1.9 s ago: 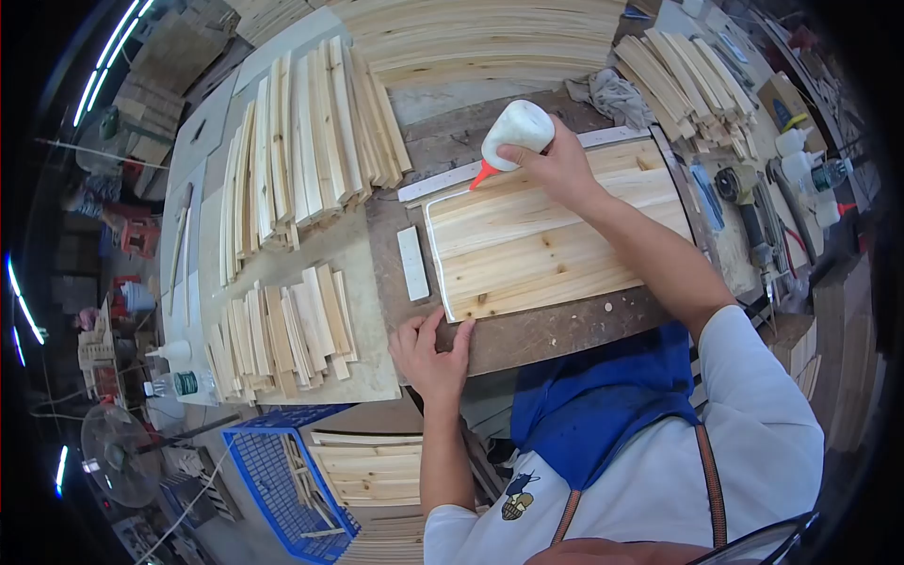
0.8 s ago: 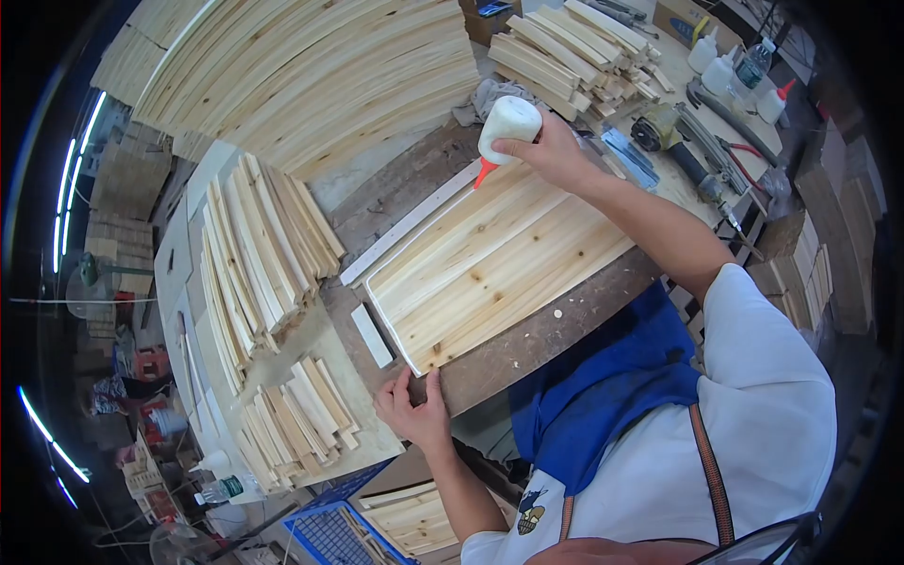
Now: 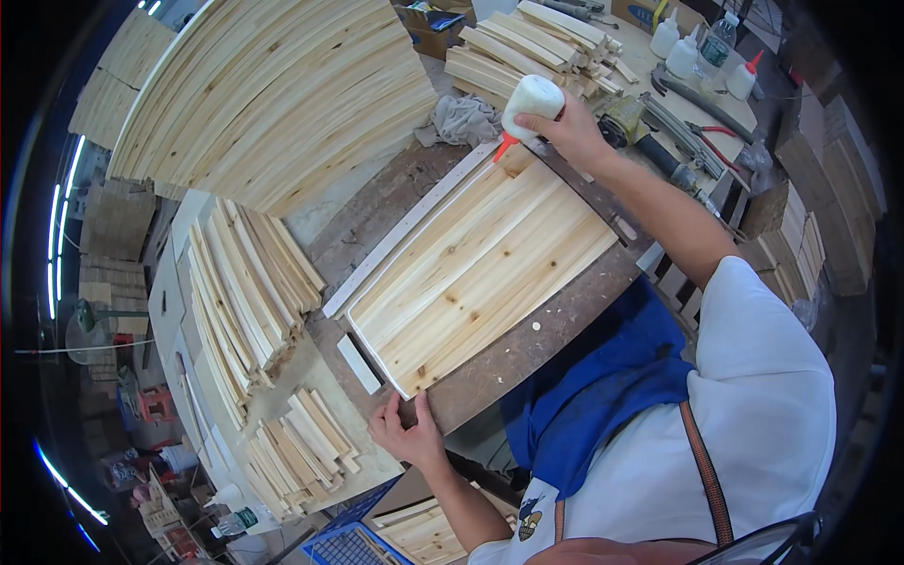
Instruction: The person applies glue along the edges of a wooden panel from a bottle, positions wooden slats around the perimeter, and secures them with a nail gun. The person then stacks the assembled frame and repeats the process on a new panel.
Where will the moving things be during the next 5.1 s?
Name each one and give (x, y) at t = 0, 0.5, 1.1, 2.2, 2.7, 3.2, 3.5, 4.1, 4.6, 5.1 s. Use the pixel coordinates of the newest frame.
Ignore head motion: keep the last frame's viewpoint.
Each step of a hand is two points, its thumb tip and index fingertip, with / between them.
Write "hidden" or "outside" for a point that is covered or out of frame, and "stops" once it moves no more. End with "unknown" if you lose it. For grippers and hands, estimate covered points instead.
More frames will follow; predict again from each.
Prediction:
white glue bottle with red nozzle: (531, 109) (559, 95) (600, 123) (657, 187) (620, 208) (547, 253) (487, 291) (371, 372) (318, 407) (353, 254)
left hand: (421, 396)/(397, 396) (421, 394)/(397, 393) (418, 394)/(394, 394) (406, 400)/(385, 400) (410, 398)/(384, 398) (417, 392)/(391, 392) (418, 390)/(391, 391) (427, 380)/(397, 380) (424, 382)/(399, 373) (415, 385)/(396, 382)
right hand: (514, 121)/(524, 96) (545, 103)/(554, 83) (588, 130)/(591, 111) (650, 200)/(652, 166) (619, 223)/(621, 176) (565, 262)/(562, 203) (533, 288)/(525, 231) (461, 335)/(452, 279) (413, 362)/(399, 314) (382, 200)/(383, 213)

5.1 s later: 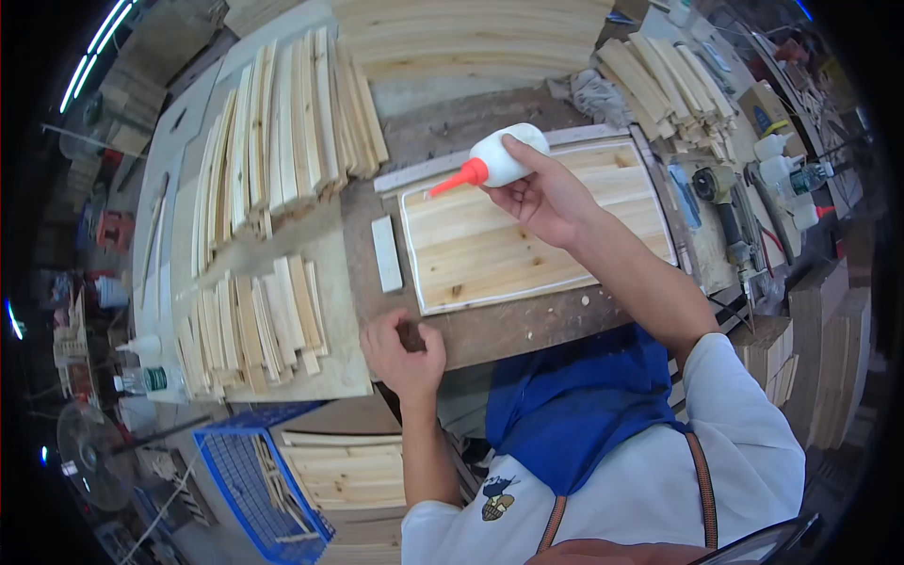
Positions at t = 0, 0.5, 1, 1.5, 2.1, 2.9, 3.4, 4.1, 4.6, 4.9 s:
white glue bottle with red nozzle: (506, 155) (501, 110) (464, 107) stops
long wooden slat: hidden hidden hidden hidden hidden hidden hidden hidden (259, 266) (405, 354)
long wooden slat with knot: hidden hidden hidden hidden hidden hidden hidden hidden (261, 276) (415, 365)
left hand: (418, 328)/(404, 315) (410, 321)/(399, 310) (558, 394)/(571, 388) (616, 407)/(632, 394) (619, 403)/(630, 392) (622, 387)/(626, 377) (572, 351)/(572, 347) (297, 200)/(283, 198) (213, 413)/(230, 403) (233, 424)/(251, 413)
right hand: (508, 135)/(490, 149) (503, 99)/(480, 102) (457, 348)/(457, 373) (447, 401)/(467, 422) (445, 417)/(454, 430) (468, 412)/(482, 420) (488, 394)/(492, 400) (500, 363)/(512, 361) (481, 392)/(488, 385) (471, 374)/(454, 335)

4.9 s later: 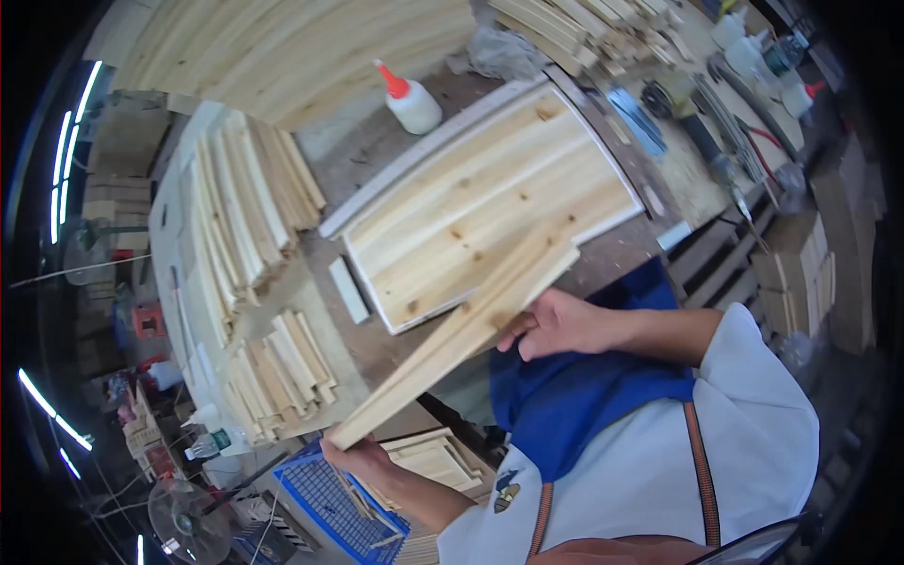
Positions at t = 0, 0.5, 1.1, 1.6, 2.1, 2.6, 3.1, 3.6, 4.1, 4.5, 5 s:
long wooden slat: (455, 333) (499, 329) (550, 325) (547, 320) (548, 321) (548, 330) (543, 305) (486, 265) (427, 193) (437, 156) (410, 176)
long wooden slat with knot: (468, 340) (504, 338) (553, 331) (551, 335) (552, 334) (551, 344) (567, 338) (535, 337) (539, 327) (539, 332) (502, 351)
left hand: (314, 449)/(328, 434) (322, 394)/(347, 387) (491, 363)/(471, 341) (517, 365)/(489, 344) (508, 332)/(503, 332) (474, 319)/(467, 325) (462, 335)/(459, 332) (441, 320)/(419, 297) (415, 219)/(400, 193) (421, 187)/(408, 164) (397, 203)/(384, 186)
right hand: (516, 339)/(490, 306) (557, 317)/(541, 288) (616, 310)/(606, 282) (624, 288)/(612, 280) (618, 291)/(609, 279) (612, 311)/(605, 295) (583, 321)/(564, 297) (589, 291)/(571, 272) (596, 272)/(580, 271) (588, 281)/(572, 282) (543, 309)/(530, 307)

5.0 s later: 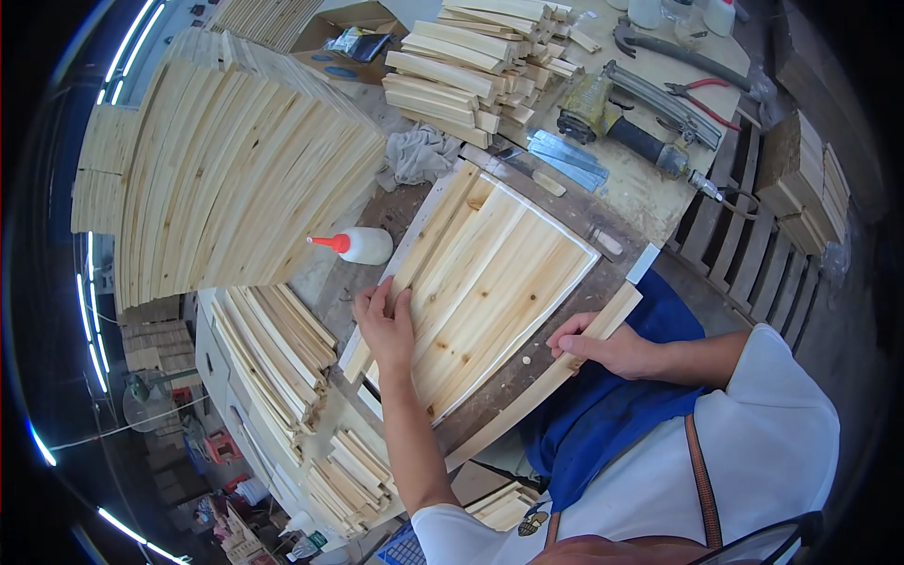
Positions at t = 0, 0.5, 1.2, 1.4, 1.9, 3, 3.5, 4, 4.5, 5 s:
long wooden slat: (407, 266) (407, 268) (418, 236) stops
long wooden slat with knot: (537, 393) (554, 371) (580, 336) (572, 339) (566, 346) (551, 328) (548, 330) (543, 342) stops
medium wooden slat: hidden hidden hidden hidden hidden hidden (452, 65) (517, 242) (536, 324) (573, 288)
left hand: (405, 293)/(388, 281) (409, 285)/(396, 275) (506, 331)/(487, 305) (556, 390)/(546, 366) (538, 377)/(523, 359) (547, 356)/(533, 348) (551, 350)/(532, 343) (556, 324)/(519, 304) (530, 329)/(530, 316) (547, 346)/(538, 336)

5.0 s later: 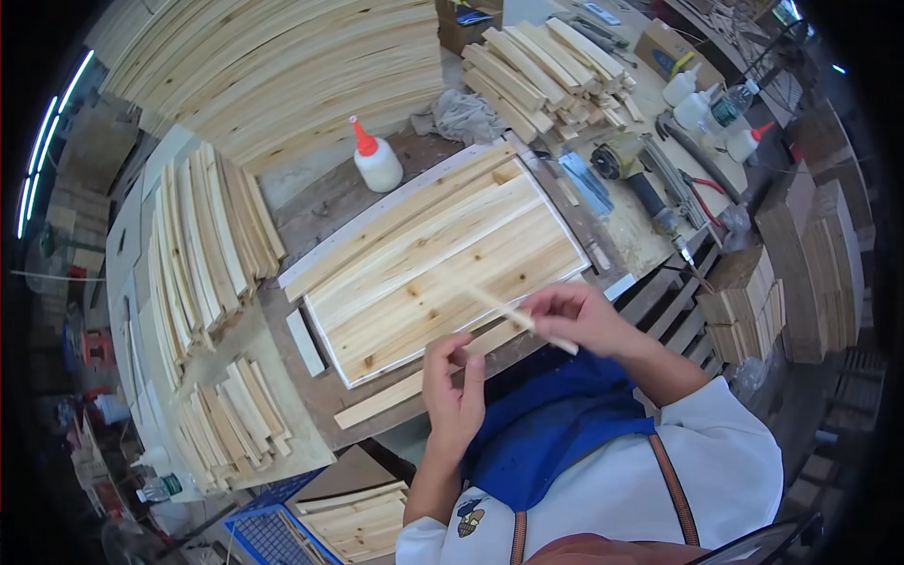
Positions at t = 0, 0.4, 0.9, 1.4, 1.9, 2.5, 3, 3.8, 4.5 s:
medium wooden slat: (514, 315) (547, 206) (542, 199) (545, 202) stops
short wooden slat: hidden hidden hidden hidden (251, 390) (255, 397) (414, 380) (319, 355) (315, 333)
left hand: (477, 354)/(471, 344) (477, 371)/(472, 368) (478, 371)/(474, 369) (470, 370)/(466, 369) (269, 418)/(251, 418) (271, 426)/(264, 424) (396, 420)/(404, 410) (342, 378)/(322, 369) (328, 342)/(312, 338)
right hand: (538, 323)/(525, 306) (564, 239)/(567, 218) (557, 233)/(558, 214) (562, 234)/(564, 217) (554, 306)/(547, 299) (547, 320)/(542, 313) (458, 383)/(445, 367) (496, 388)/(478, 367) (500, 387)/(487, 376)

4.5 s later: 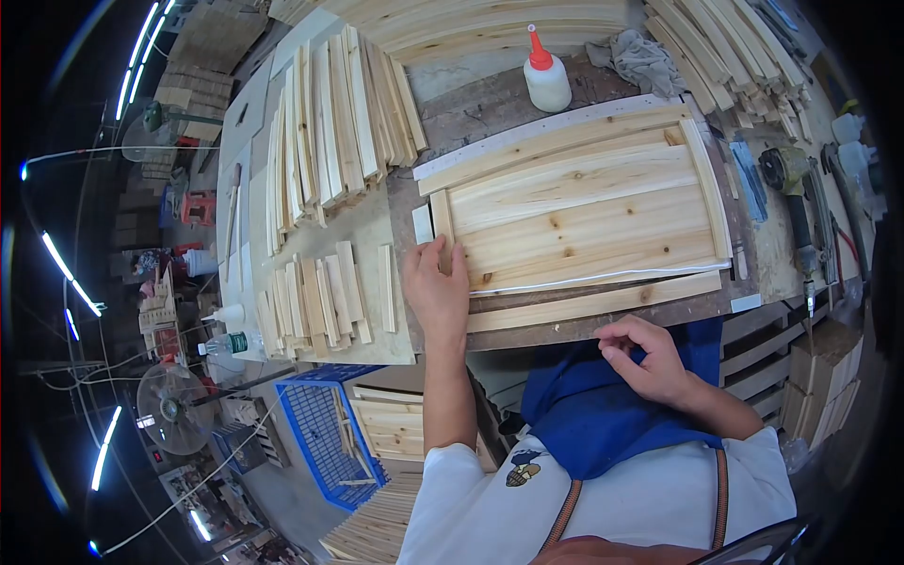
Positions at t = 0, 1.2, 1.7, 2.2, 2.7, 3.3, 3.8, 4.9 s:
long wooden slat with knot: (586, 305) (585, 309) (598, 291) (595, 285) (592, 285) (597, 286) (591, 290) (586, 310)
left hand: (455, 248)/(439, 239) (579, 329)/(576, 309) (579, 315)/(583, 295) (584, 302)/(588, 281) (588, 298)/(591, 276) (602, 304)/(608, 282) stops
right hand: (606, 353)/(599, 337) (659, 327)/(659, 317) (692, 307)/(698, 294) (695, 295)/(700, 283) (700, 288)/(701, 274) (737, 296)/(742, 287) (732, 279)/(740, 263) (710, 234)/(725, 197)

